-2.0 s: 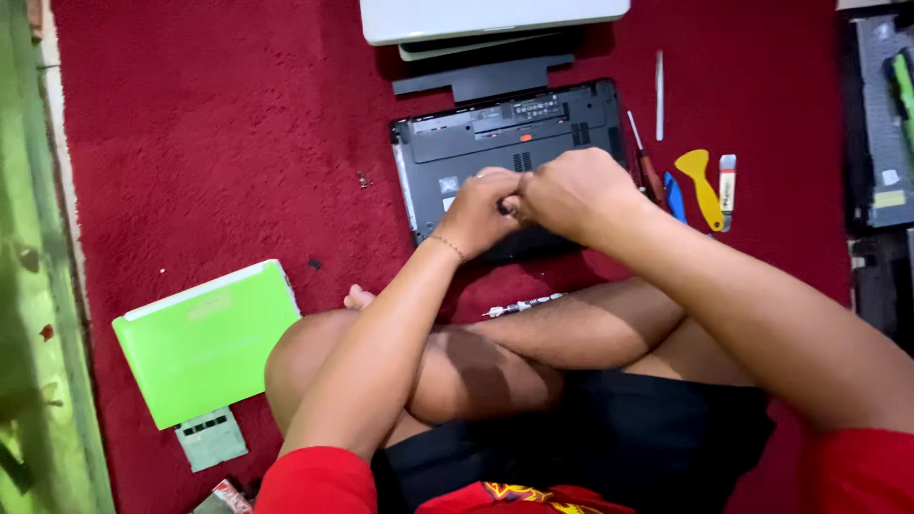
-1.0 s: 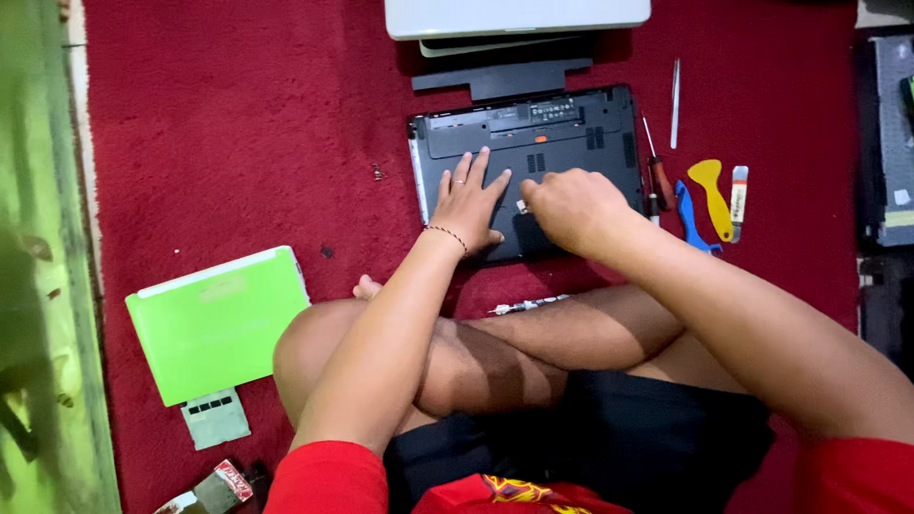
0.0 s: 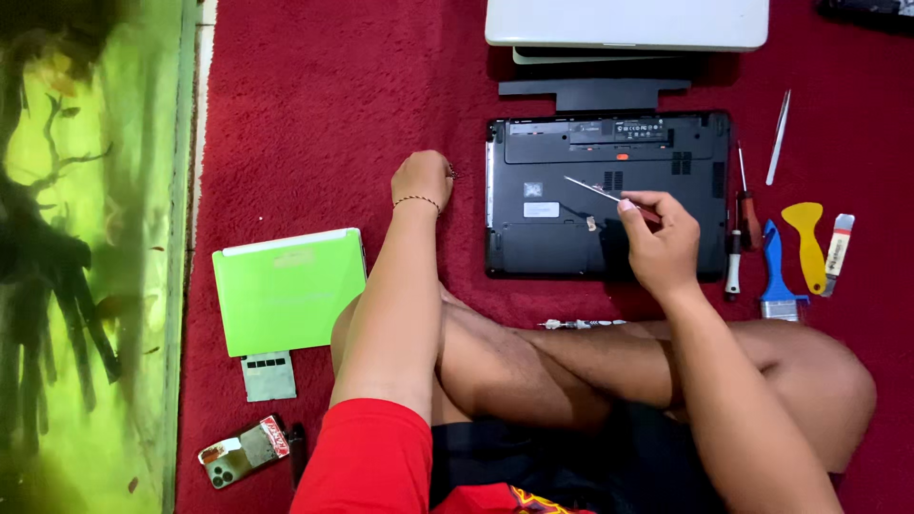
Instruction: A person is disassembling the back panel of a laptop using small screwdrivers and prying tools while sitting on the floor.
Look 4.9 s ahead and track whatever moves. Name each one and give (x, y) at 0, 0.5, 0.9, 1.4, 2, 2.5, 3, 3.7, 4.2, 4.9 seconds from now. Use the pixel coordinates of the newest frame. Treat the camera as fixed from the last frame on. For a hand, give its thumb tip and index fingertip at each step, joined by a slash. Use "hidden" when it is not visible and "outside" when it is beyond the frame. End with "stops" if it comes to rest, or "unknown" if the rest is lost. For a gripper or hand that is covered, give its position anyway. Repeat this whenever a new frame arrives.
small red-handled screwdriver: (618, 200) (616, 201) (612, 190) (610, 191) (613, 193) (637, 194) (787, 216) (765, 216) (748, 213) (740, 205)
tiny screw: hidden hidden hidden (549, 174) (551, 174) (570, 180) hidden hidden hidden hidden
left hand: (442, 180)/(449, 181) (436, 178)/(431, 180) (539, 164)/(539, 176) (542, 165)/(547, 171) (546, 172)/(552, 171) (554, 170)/(566, 154) (629, 271)/(645, 227) (674, 273)/(701, 222) (675, 273)/(700, 221) (736, 215)/(764, 158)
right hand: (622, 205)/(622, 196) (623, 206)/(619, 196) (620, 196)/(621, 183) (618, 197)/(619, 187) (623, 196)/(623, 186) (643, 200)/(645, 188) (797, 228)/(798, 213) (777, 223)/(781, 211) (756, 224)/(764, 208) (747, 207)/(771, 204)

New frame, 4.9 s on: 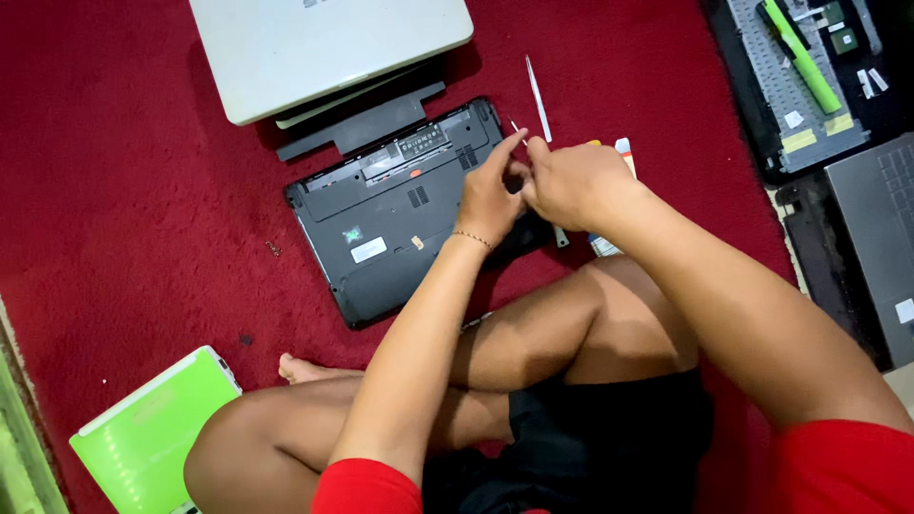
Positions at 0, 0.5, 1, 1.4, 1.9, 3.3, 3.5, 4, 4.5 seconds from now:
small red-handled screwdriver: (526, 177) (522, 167) (536, 165) hidden hidden (410, 209) (426, 214) stops
left hand: (533, 184)/(524, 131) (536, 184)/(513, 123) (541, 182)/(516, 125) (553, 182)/(548, 175) (545, 186)/(546, 172) (294, 252)/(297, 242) (274, 265)/(278, 258) (280, 255)/(284, 253) (256, 246)/(265, 249)
right hand: (529, 178)/(550, 165) (526, 176)/(543, 157) (545, 182)/(547, 151) (547, 163)/(553, 160) (545, 176)/(542, 172) (421, 207)/(415, 198) (439, 211)/(431, 213) (439, 214)/(435, 216) (431, 216)/(431, 204)

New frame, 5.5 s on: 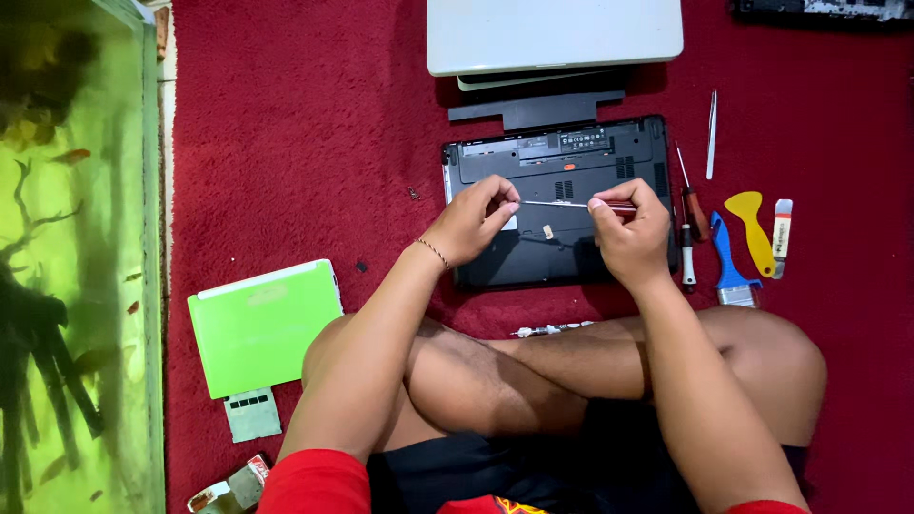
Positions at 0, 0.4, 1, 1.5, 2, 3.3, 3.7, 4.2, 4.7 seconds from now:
small red-handled screwdriver: (586, 206) (585, 209) (584, 211) (542, 226) (494, 235) (461, 214) (454, 216) (454, 223) (452, 224)
tiny screw: (520, 203) (519, 208) (521, 211) (490, 229) hidden hidden hidden hidden hidden
left hand: (514, 210)/(515, 201) (513, 214)/(515, 206) (516, 216)/(517, 210) (460, 206)/(453, 202) (466, 242)/(453, 223) (477, 257)/(480, 174) (480, 235)/(492, 200) (481, 239)/(479, 235) (478, 241)/(480, 227)
right hand: (595, 202)/(597, 199) (594, 205)/(597, 199) (591, 208)/(597, 207) (543, 228)/(548, 221) (494, 233)/(501, 231) (473, 237)/(487, 218) (464, 220)/(475, 206) (478, 228)/(479, 219) (462, 220)/(471, 212)

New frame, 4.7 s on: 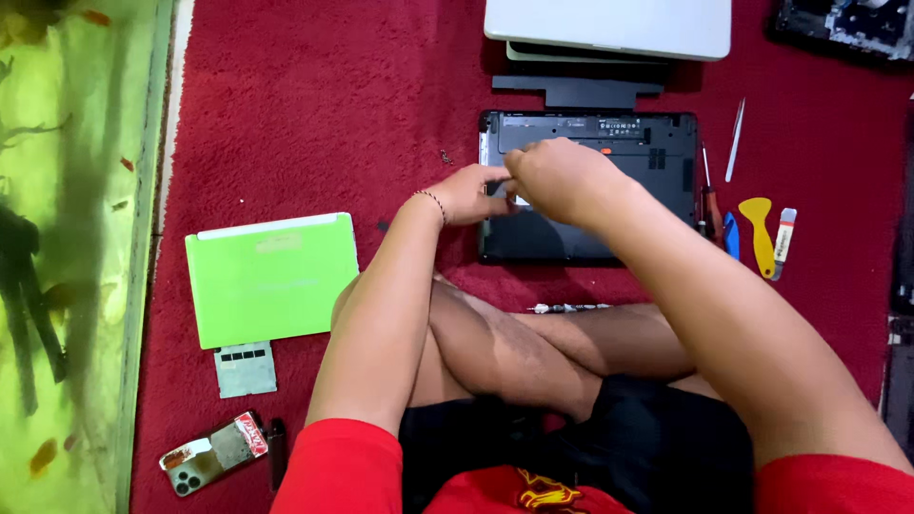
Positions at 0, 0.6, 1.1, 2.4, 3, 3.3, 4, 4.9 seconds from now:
small red-handled screwdriver: (503, 186) (502, 195) (508, 203) (504, 198) (500, 202) (495, 203) hidden (614, 210)
left hand: (518, 209)/(520, 196) (523, 209)/(521, 201) (511, 217)/(506, 213) (507, 215)/(505, 218) (504, 215)/(505, 216) (508, 216)/(507, 219) (440, 191)/(439, 179) (455, 171)/(456, 165)
right hand: (516, 182)/(523, 176) (518, 186)/(535, 189) (515, 196)/(538, 191) (524, 198)/(523, 190) (506, 202)/(526, 195) (513, 209)/(510, 196) (532, 206)/(533, 216) (614, 214)/(619, 205)

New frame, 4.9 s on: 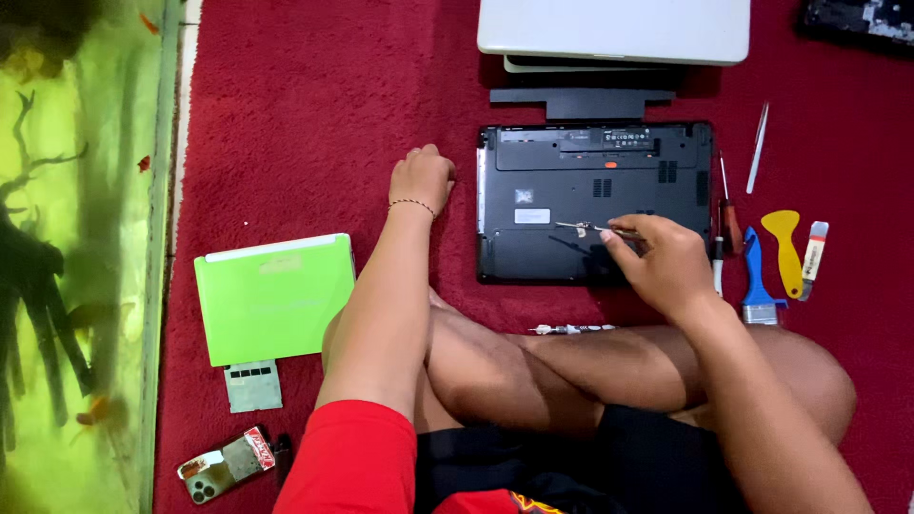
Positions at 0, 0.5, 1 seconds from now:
small red-handled screwdriver: (606, 230) (650, 183) (675, 190)
left hand: (449, 185)/(450, 179) (505, 183)/(501, 178) (586, 190)/(575, 177)
right hand: (606, 234)/(611, 224) (663, 193)/(671, 161) (692, 186)/(697, 183)

